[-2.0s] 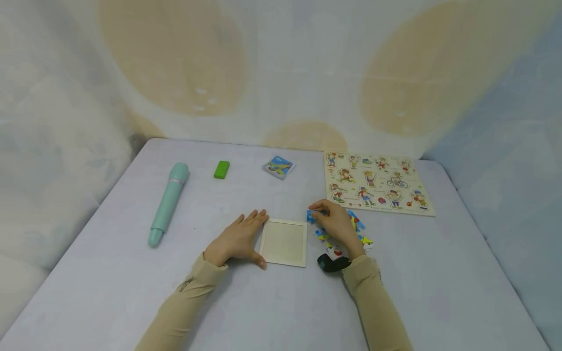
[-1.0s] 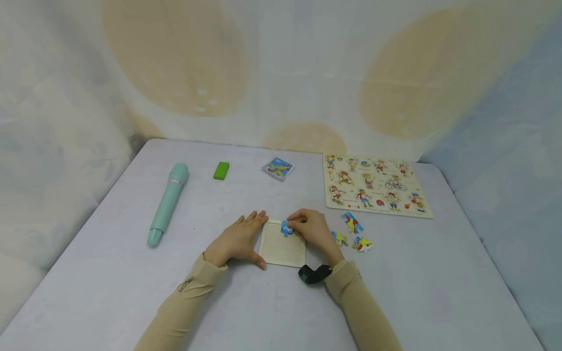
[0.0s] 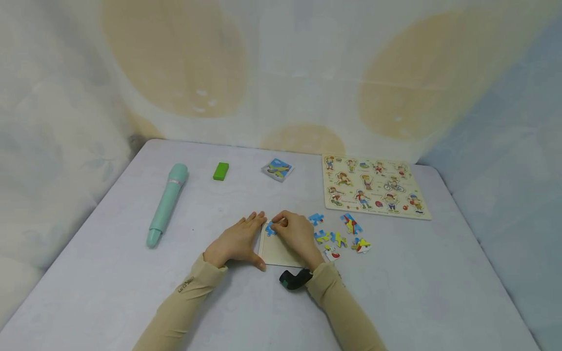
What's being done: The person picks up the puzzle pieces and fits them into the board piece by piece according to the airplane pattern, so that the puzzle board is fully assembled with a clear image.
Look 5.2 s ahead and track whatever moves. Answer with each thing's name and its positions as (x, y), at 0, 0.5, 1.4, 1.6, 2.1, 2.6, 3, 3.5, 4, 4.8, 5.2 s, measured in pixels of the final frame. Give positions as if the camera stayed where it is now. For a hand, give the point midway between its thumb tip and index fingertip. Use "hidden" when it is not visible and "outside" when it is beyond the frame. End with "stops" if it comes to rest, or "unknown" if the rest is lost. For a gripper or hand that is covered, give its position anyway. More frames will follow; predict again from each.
blue sky edge puzzle piece: (316, 218) (316, 218) (316, 218) (316, 218) (321, 218) (322, 215) (314, 216) (297, 221) (284, 228) (279, 229) (279, 230)
right hand: (274, 224) (271, 226) (301, 211) (313, 215) (320, 218) (321, 215) (316, 214) (301, 220) (289, 225) (285, 227) (283, 222)

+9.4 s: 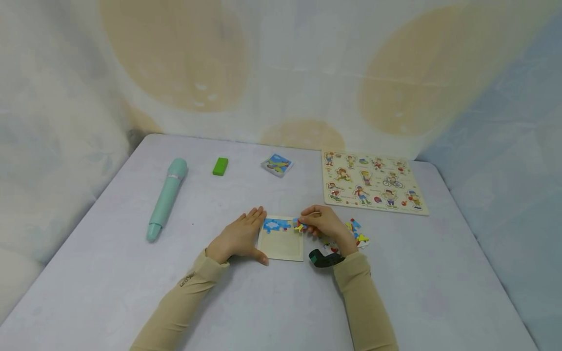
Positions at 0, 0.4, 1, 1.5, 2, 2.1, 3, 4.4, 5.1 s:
blue puzzle piece with yellow and red tabs: (355, 225) (355, 225) (355, 225) (355, 225) (355, 225) (355, 225) (354, 225) (356, 217) (346, 216)
right hand: (302, 218) (298, 219) (296, 219) (295, 220) (313, 212) (320, 211) (356, 221) (351, 218) (350, 212)

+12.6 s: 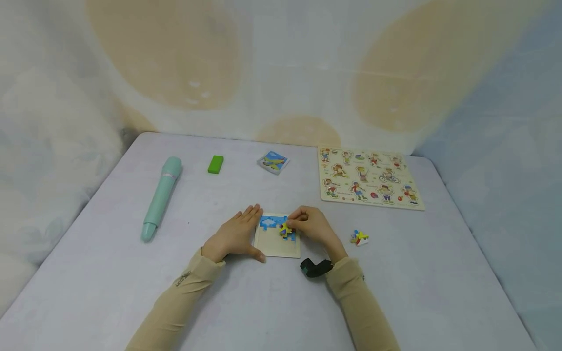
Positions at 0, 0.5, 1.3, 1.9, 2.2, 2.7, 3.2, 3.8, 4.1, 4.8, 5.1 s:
puzzle piece with yellow airplane body: (285, 230) (280, 233) (278, 235) (272, 239) (274, 240) (277, 237) (276, 237) (277, 236) stops
right hand: (289, 222) (282, 225) (280, 227) (278, 229) (278, 231) (277, 240) (277, 240) (278, 238) (281, 239) stops

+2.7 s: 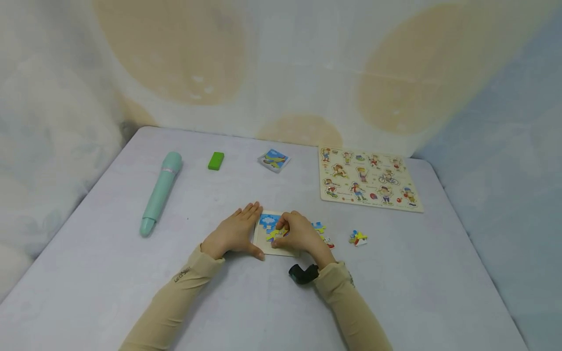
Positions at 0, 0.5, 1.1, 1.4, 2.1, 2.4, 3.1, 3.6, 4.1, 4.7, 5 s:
blue and yellow edge puzzle piece: (319, 227) (319, 227) (319, 227) (319, 227) (319, 227) (319, 227) (319, 227) (319, 227) (319, 227) (314, 218) (308, 213)
right hand: (276, 238) (276, 238) (277, 236) (280, 237) (282, 235) (282, 234) (281, 228) (301, 218) (322, 225) (317, 218) (314, 212)

